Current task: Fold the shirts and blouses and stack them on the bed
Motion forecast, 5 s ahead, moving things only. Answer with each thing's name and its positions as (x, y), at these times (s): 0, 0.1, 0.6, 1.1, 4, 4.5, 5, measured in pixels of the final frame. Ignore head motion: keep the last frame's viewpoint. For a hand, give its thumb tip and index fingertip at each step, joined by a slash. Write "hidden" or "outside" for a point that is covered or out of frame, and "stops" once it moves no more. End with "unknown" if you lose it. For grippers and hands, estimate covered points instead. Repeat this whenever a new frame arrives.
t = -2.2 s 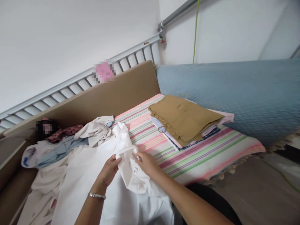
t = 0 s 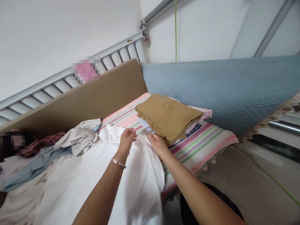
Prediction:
white shirt: (105, 178) (105, 181) (111, 188) (112, 192) (115, 179) (99, 181) (103, 190)
left hand: (133, 133)/(132, 131) (125, 146)/(124, 141) (113, 187)/(109, 175) (77, 202)/(74, 194) outside unknown
right hand: (149, 135)/(147, 137) (148, 136)/(145, 133) (136, 160)/(137, 150) (137, 160)/(137, 150) unknown

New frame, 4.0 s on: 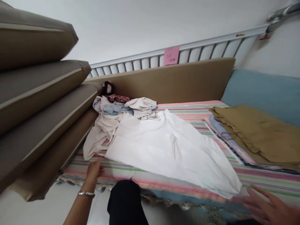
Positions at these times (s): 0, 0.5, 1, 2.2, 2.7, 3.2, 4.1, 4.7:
white shirt: (169, 150) (152, 143) (160, 150) (169, 153) (160, 151) (155, 152) (158, 152) (162, 148)

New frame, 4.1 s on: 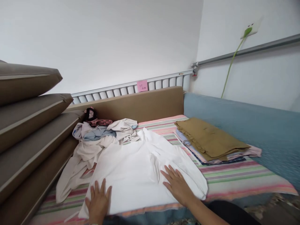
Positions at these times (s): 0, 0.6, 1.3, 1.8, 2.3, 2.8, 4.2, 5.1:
white shirt: (141, 172) (146, 166) (159, 152) (156, 160) (148, 170) (150, 171) (153, 167) (150, 178)
left hand: (108, 187)/(104, 179) (118, 169)/(116, 162) unknown
right hand: (164, 182)/(161, 171) (154, 177)/(150, 166) (160, 163)/(156, 158) (173, 144)/(163, 148) (164, 153)/(161, 152) (164, 158)/(162, 164) (176, 152)/(176, 157) (166, 160)/(167, 152)

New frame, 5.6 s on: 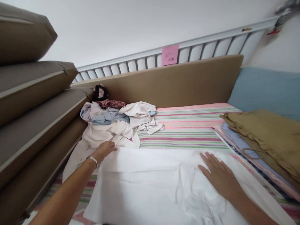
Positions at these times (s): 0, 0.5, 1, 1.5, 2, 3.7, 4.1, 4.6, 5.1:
white shirt: (171, 186) (165, 188) (179, 190) (180, 190) (177, 193) (205, 199) (211, 205) (217, 201) (214, 200)
left hand: (118, 148)/(114, 150) (123, 145)/(121, 143) (129, 164)/(128, 154) (109, 164)/(104, 167) (107, 164)/(106, 167) outside outside outside outside
right hand: (202, 168)/(202, 156) (201, 166)/(200, 155) (202, 169)/(202, 156) (203, 167)/(202, 156) (158, 184)/(156, 167) (183, 172)/(178, 168) (195, 166)/(187, 160) (255, 178)/(238, 169) unknown

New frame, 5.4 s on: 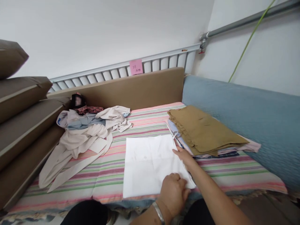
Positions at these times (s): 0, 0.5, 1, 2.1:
left hand: (185, 185)/(184, 184) (143, 167)/(142, 156) (143, 167)/(142, 156) (136, 135)/(133, 139)
right hand: (172, 149)/(170, 148) (172, 151)/(169, 148) (154, 170)/(152, 159) (167, 168)/(167, 157)

